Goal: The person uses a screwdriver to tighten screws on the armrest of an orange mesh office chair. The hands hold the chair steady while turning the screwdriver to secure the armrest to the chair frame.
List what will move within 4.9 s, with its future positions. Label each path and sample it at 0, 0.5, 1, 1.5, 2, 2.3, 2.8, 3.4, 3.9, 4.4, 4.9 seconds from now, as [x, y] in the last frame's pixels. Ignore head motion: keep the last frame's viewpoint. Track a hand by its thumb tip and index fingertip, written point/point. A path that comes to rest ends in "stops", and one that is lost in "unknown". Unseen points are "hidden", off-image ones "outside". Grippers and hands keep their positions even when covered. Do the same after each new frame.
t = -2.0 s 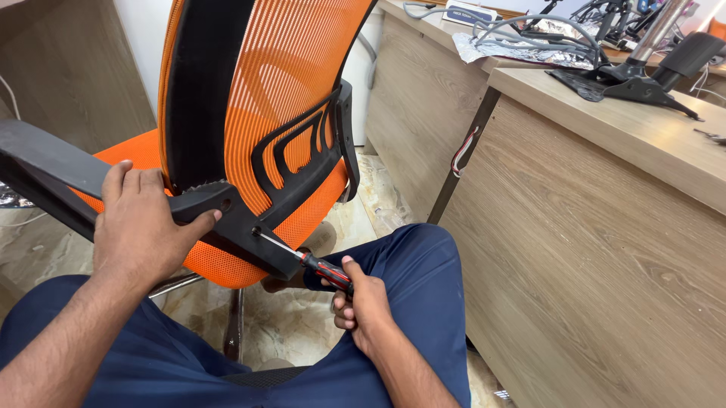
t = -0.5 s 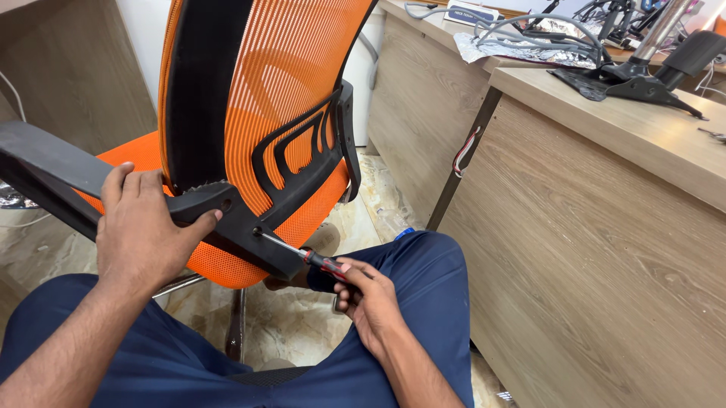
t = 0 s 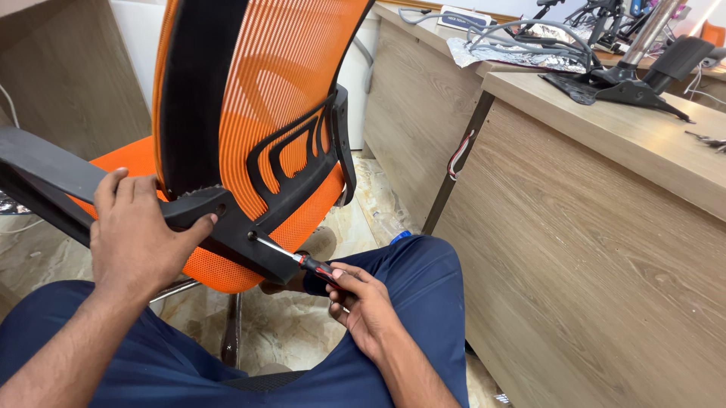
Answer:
right hand: [338, 271]/[331, 270] [334, 272]/[328, 271] [335, 270]/[328, 269] [341, 266]/[324, 281] [344, 266]/[327, 287] [339, 270]/[331, 270] [329, 282]/[328, 274] [337, 265]/[320, 286] [332, 268]/[319, 287] [336, 265]/[325, 286] [333, 271]/[324, 273]

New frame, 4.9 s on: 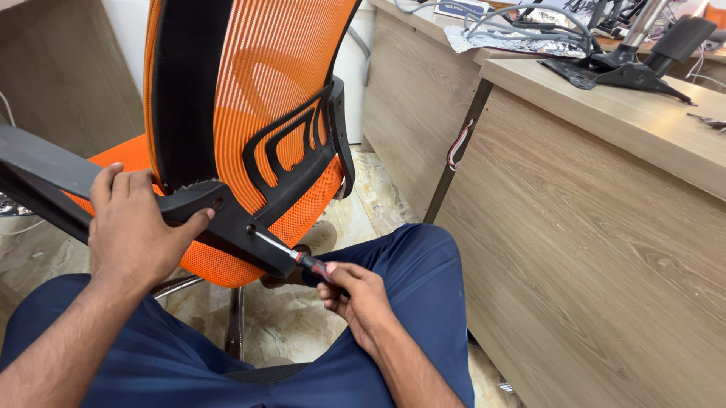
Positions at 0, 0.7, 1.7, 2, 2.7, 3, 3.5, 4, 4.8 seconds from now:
left hand: [209, 216]/[146, 177] [208, 221]/[147, 179] [208, 220]/[147, 180] [209, 220]/[146, 180] [209, 219]/[145, 178] [208, 220]/[147, 180] [208, 220]/[146, 179] [208, 219]/[146, 179] [208, 248]/[116, 221]
right hand: [331, 266]/[323, 267] [338, 261]/[328, 275] [341, 258]/[324, 279] [334, 265]/[329, 263] [341, 259]/[324, 281] [334, 273]/[329, 268] [333, 266]/[325, 271] [337, 260]/[320, 288] [330, 272]/[326, 265]

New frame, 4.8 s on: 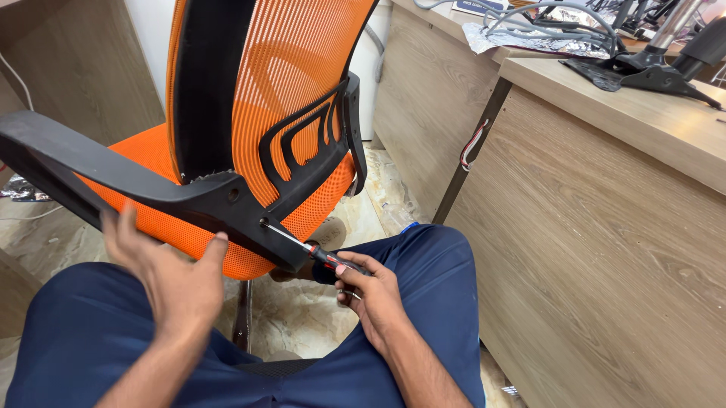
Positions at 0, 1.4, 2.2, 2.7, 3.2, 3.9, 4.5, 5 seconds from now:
red and black screwdriver: [319, 255] [294, 283] [293, 277] [303, 262] [302, 254] [291, 259] [291, 262] [292, 270]
orange mesh office chair: [238, 144] [216, 152] [218, 146] [228, 147] [247, 142] [226, 144] [226, 139] [224, 144]
left hand: [221, 239]/[131, 209] [229, 252]/[256, 242] [231, 246]/[239, 260] [226, 250]/[203, 245] [235, 250]/[140, 206] [257, 241]/[208, 212] [226, 223]/[220, 226] [229, 217]/[204, 203]
right hand: [342, 266]/[337, 259] [325, 286]/[311, 288] [315, 292]/[306, 284] [328, 268]/[314, 266] [315, 271]/[310, 257] [306, 275]/[302, 261] [310, 293]/[302, 263] [312, 296]/[305, 274]

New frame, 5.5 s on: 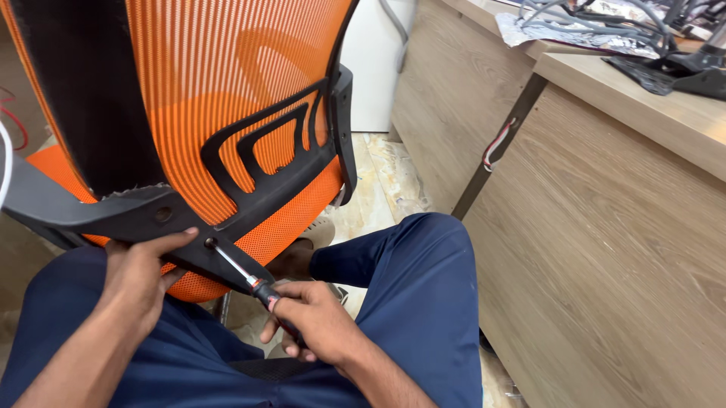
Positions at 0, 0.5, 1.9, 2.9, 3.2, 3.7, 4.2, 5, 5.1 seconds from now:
red and black screwdriver: [262, 291] [256, 291] [254, 304] [263, 295] [264, 293] [267, 285] [271, 284] [268, 278] [268, 275]
left hand: [190, 233]/[160, 220] [205, 245]/[178, 229] [208, 248]/[189, 232] [220, 239]/[176, 231] [218, 238]/[164, 231] [212, 237]/[149, 239] [207, 242]/[144, 238] [204, 242]/[175, 238] [203, 242]/[175, 238]
right hand: [273, 300]/[257, 300] [267, 301]/[254, 298] [262, 320]/[254, 321] [269, 319]/[273, 288] [268, 315]/[269, 290] [293, 293]/[279, 307] [308, 284]/[288, 305] [308, 278]/[289, 313] [299, 281]/[292, 300]

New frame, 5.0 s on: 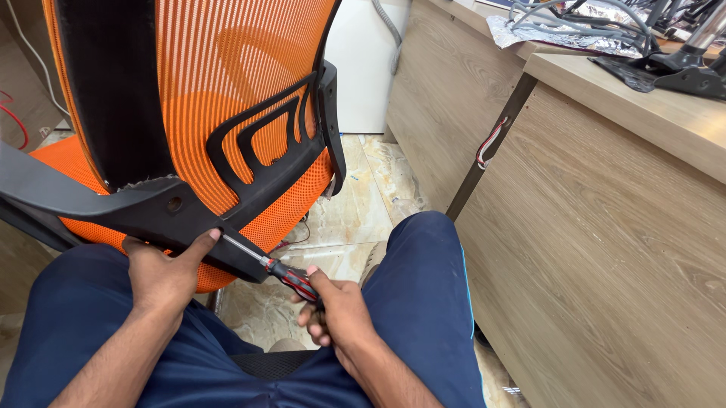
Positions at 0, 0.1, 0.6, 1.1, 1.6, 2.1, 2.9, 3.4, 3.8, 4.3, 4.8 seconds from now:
orange mesh office chair: [189, 147] [190, 147] [190, 148] [190, 146] [191, 147] [191, 148] [190, 147] [205, 150] [208, 148] [208, 148] [201, 151]
right hand: [315, 268]/[297, 302] [307, 272]/[300, 289] [315, 266]/[301, 289] [317, 267]/[296, 295] [322, 266]/[305, 291] [323, 268]/[303, 289] [314, 267]/[303, 291] [317, 272]/[307, 283] [312, 274]/[300, 294] [316, 276]/[303, 297] [314, 270]/[303, 288]

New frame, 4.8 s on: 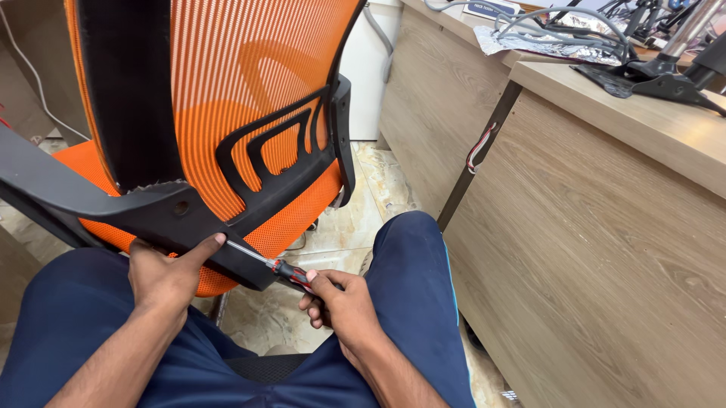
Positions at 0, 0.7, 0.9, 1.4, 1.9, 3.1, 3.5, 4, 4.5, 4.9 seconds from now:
left hand: [220, 240]/[189, 238] [216, 237]/[167, 237] [214, 239]/[173, 237] [215, 238]/[167, 236] [216, 240]/[177, 236] [214, 239]/[170, 236] [214, 242]/[182, 237] stops
right hand: [312, 270]/[301, 289] [314, 269]/[296, 299] [304, 276]/[301, 273] [313, 271]/[304, 274] [315, 267]/[305, 279] [304, 281]/[305, 268] [310, 272]/[301, 277] [315, 268]/[303, 272] [306, 275]/[302, 273] [316, 268]/[304, 290]

